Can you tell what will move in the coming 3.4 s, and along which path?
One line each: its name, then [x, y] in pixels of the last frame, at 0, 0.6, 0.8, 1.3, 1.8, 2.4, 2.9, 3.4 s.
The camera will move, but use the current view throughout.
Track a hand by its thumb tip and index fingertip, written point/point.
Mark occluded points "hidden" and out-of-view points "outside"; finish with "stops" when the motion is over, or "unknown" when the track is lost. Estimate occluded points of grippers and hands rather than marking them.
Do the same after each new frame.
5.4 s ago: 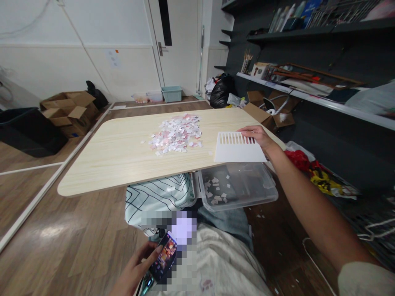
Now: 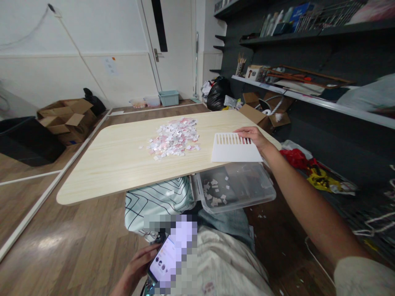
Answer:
left hand: [155, 249]/[161, 246] [163, 254]/[162, 252] [161, 261]/[163, 253] [160, 259]/[165, 252] [154, 267]/[165, 250] [156, 271]/[165, 253] stops

